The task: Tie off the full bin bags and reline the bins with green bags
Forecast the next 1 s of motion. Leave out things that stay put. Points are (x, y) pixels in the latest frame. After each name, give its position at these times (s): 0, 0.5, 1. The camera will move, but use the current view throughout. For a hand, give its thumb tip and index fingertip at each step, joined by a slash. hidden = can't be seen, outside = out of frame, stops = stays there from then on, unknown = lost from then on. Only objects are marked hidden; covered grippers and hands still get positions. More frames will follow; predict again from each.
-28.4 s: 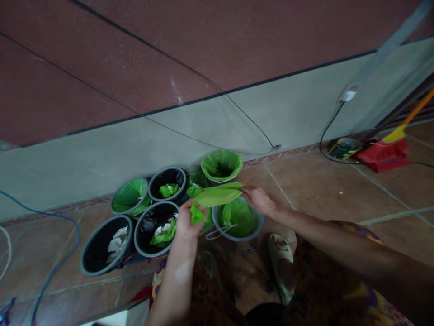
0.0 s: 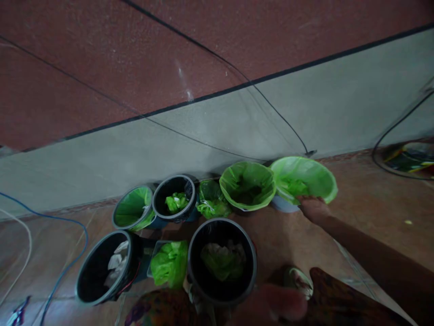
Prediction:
right hand: (300, 205)/(297, 201) (310, 204)/(302, 204) (311, 204)/(304, 204)

